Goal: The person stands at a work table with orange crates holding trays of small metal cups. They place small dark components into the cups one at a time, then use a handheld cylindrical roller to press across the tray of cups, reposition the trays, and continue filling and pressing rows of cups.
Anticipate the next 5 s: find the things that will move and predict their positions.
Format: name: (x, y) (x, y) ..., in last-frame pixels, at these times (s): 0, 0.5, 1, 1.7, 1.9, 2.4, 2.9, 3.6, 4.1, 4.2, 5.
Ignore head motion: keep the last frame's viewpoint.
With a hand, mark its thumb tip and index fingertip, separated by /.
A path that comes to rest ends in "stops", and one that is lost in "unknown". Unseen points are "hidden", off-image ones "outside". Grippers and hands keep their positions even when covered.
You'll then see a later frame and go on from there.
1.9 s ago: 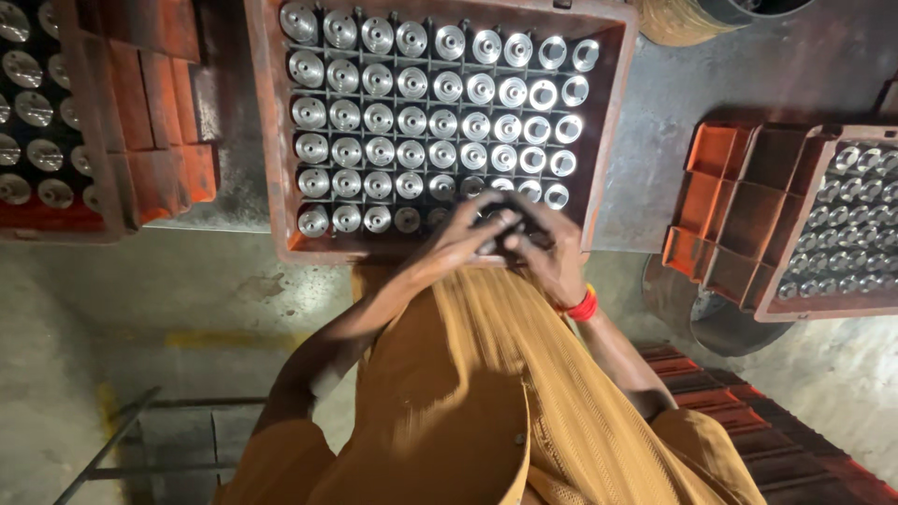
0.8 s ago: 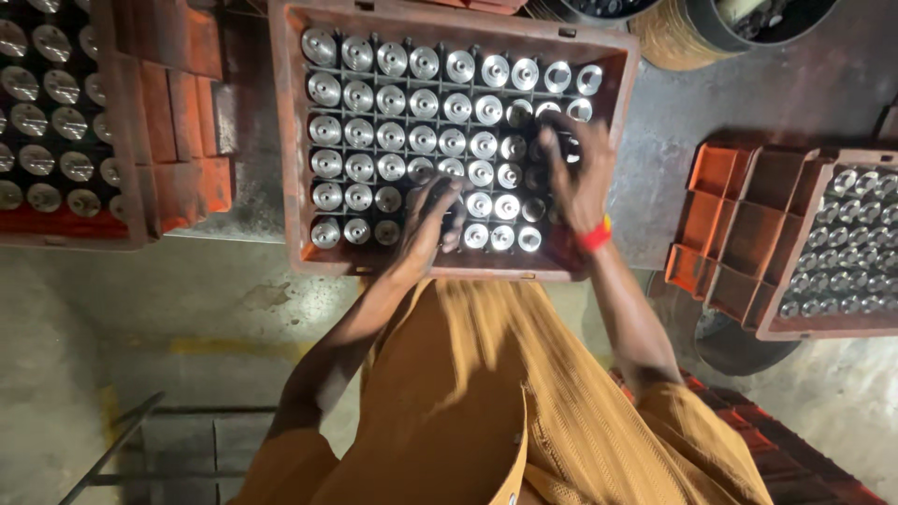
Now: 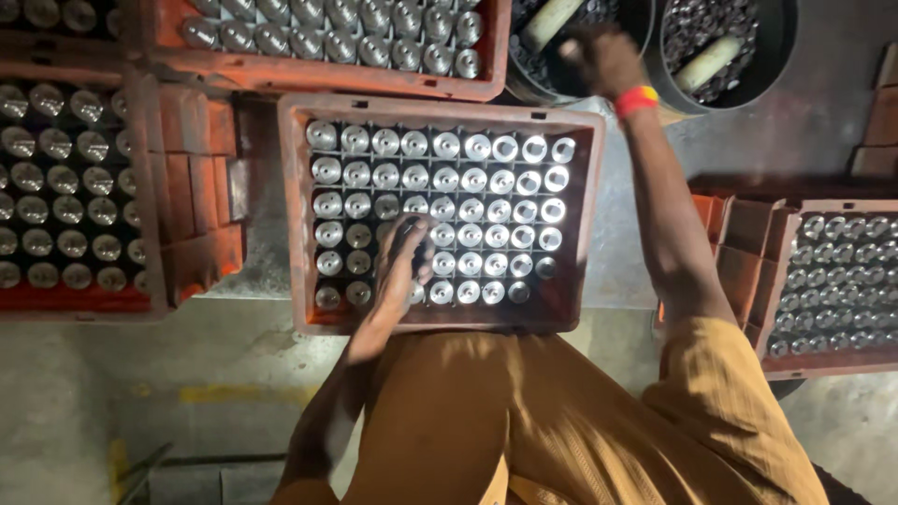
handful of small dark components: (415, 247) (412, 260) (477, 242) (441, 255) (439, 252) (436, 261) (431, 261) (434, 263) (462, 279) (463, 283) (434, 276)
left hand: (421, 225)/(429, 227) (414, 232)/(424, 233) (455, 225)/(482, 220) (432, 230)/(448, 229) (428, 233)/(445, 230) (431, 238)/(448, 229) (427, 237)/(440, 233) (422, 239)/(444, 246) (454, 252)/(457, 245) (458, 255)/(457, 250) (425, 250)/(442, 256)
right hand: (557, 37)/(568, 20) outside (492, 207)/(485, 205) (522, 202)/(525, 199) (524, 207)/(522, 198) (531, 198)/(533, 175) (512, 196)/(506, 177) (514, 224)/(506, 206) (470, 271)/(470, 258) (470, 271)/(471, 261) (512, 254)/(499, 235)

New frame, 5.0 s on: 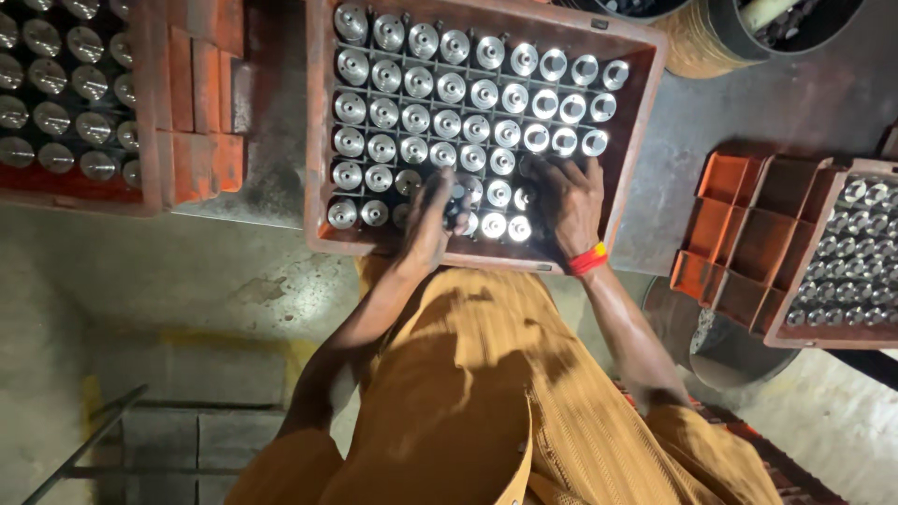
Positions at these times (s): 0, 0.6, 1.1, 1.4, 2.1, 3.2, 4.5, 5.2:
handful of small dark components: (456, 206) (478, 228) (469, 227) (495, 250) (458, 233) (427, 220) (453, 222) (438, 225)
left hand: (450, 175)/(466, 186) (485, 198)/(494, 204) (481, 201)/(490, 195) (506, 232)/(509, 202) (458, 205)/(471, 218) (427, 196)/(436, 192) (449, 198)/(461, 188) (454, 211)/(460, 185)
right hand: (543, 189)/(533, 164) (524, 218)/(526, 195) (524, 219)/(530, 191) (515, 234)/(508, 229) (518, 243)/(524, 212) (521, 70)/(517, 52) (473, 207)/(473, 187) (488, 193)/(496, 167)

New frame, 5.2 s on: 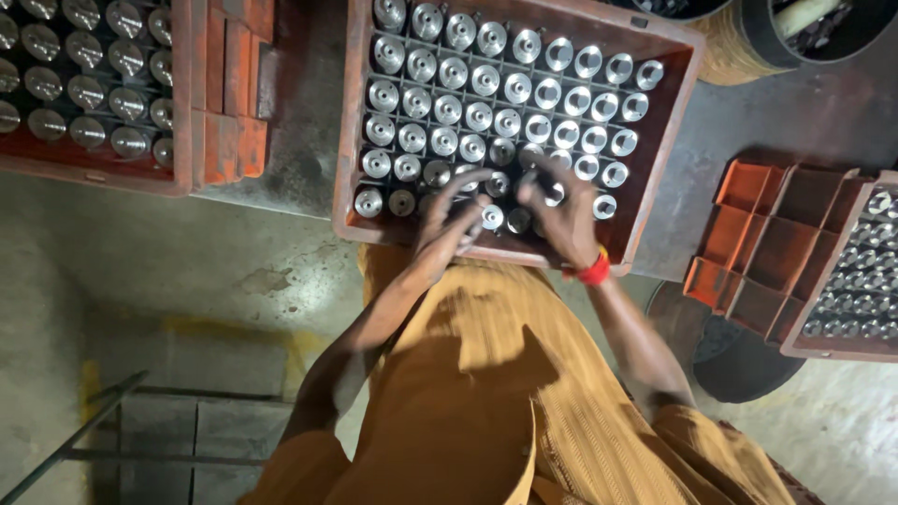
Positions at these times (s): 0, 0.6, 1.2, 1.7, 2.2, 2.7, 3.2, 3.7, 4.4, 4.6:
handful of small dark components: (464, 217) (452, 214) (458, 217) (494, 233) (451, 228) (456, 234) (441, 224) (436, 223) (466, 230) (455, 230)
left hand: (483, 204)/(488, 179) (460, 186)/(474, 182) (454, 191)/(466, 196) (504, 217)/(509, 206) (452, 199)/(466, 214) (465, 209)/(478, 202) (436, 197)/(454, 197) (443, 199)/(450, 189) (478, 213)/(473, 172) (470, 204)/(471, 181)
right hand: (516, 188)/(525, 162) (525, 176)/(524, 151) (537, 209)/(535, 188) (511, 235)/(514, 205) (519, 245)/(517, 222) (499, 228)/(499, 208) (483, 238)/(482, 208) (513, 208)/(508, 184) (494, 208)/(490, 194) (518, 177)/(518, 159)

